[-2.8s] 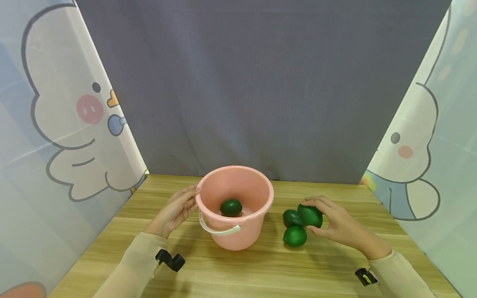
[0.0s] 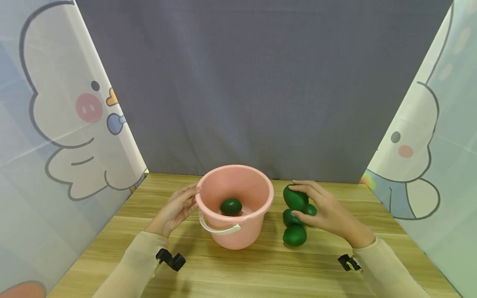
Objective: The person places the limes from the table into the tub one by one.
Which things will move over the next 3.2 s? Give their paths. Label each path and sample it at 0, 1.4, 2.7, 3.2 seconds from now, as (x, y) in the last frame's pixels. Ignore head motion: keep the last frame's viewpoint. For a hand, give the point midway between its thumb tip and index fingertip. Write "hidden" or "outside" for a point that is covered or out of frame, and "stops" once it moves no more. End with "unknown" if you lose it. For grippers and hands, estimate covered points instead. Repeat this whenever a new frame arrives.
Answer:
green lime: (296, 198) (278, 190) (269, 183) (264, 182)
right hand: (293, 203) (275, 195) (265, 187) (260, 186)

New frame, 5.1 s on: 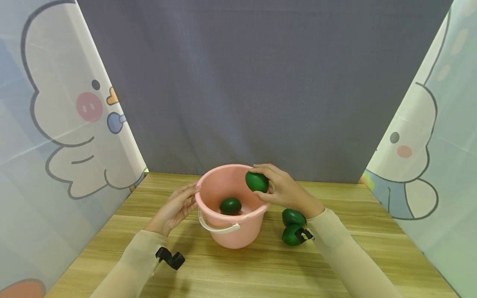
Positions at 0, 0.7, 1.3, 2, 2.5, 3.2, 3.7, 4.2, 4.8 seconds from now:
green lime: (257, 182) (249, 198) hidden hidden hidden hidden hidden hidden hidden
right hand: (252, 185) (250, 184) (254, 186) (263, 187) (273, 189) (284, 194) (289, 201) (292, 208) (292, 218)

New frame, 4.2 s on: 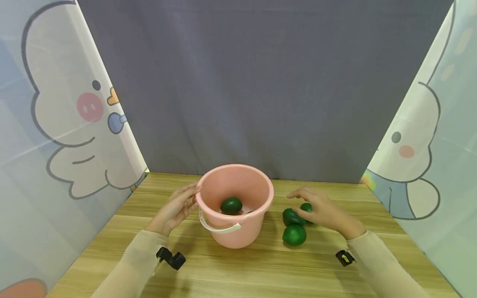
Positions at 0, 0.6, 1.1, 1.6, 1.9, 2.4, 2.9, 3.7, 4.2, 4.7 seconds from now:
right hand: (293, 208) (293, 218) (294, 224) (295, 231) (294, 236) (292, 239) (292, 241) stops

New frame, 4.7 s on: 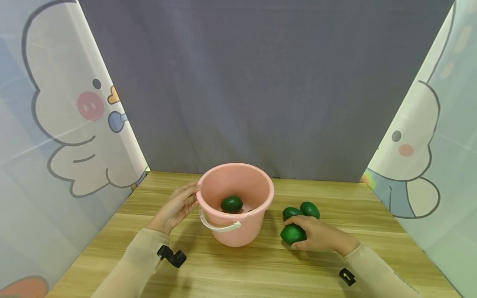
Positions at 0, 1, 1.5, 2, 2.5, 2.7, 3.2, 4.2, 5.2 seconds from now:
green lime: (294, 235) (295, 221) (296, 218) (295, 214) (296, 210) (297, 209) (297, 205) (298, 199) (297, 195)
right hand: (289, 240) (291, 227) (292, 223) (292, 218) (293, 214) (293, 213) (294, 209) (295, 204) (293, 199)

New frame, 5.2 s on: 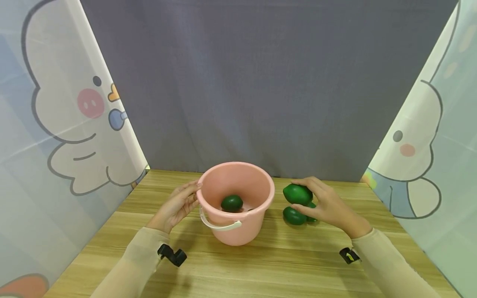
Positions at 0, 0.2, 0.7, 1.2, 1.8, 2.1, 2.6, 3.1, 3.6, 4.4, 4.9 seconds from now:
green lime: (298, 195) (297, 193) (295, 190) (292, 188) (289, 186) (287, 186) (284, 184) (280, 183) (277, 183) (267, 183) (264, 182)
right hand: (294, 199) (294, 197) (292, 195) (289, 193) (285, 190) (283, 189) (279, 188) (275, 186) (272, 185) (263, 187) (259, 186)

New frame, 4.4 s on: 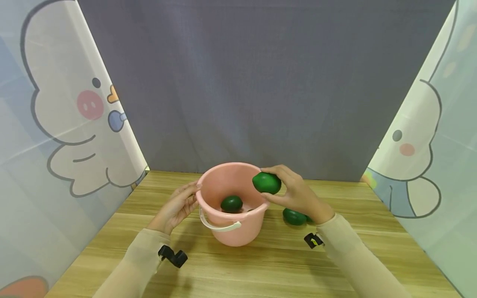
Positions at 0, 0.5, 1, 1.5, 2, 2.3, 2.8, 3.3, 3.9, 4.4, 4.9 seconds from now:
green lime: (267, 183) (264, 183) (261, 183) (259, 185) (256, 185) (254, 186) (251, 211) stops
right hand: (263, 187) (259, 187) (257, 187) (255, 188) (252, 188) (249, 190) (251, 188) (258, 189) (270, 191) (276, 193) (285, 197)

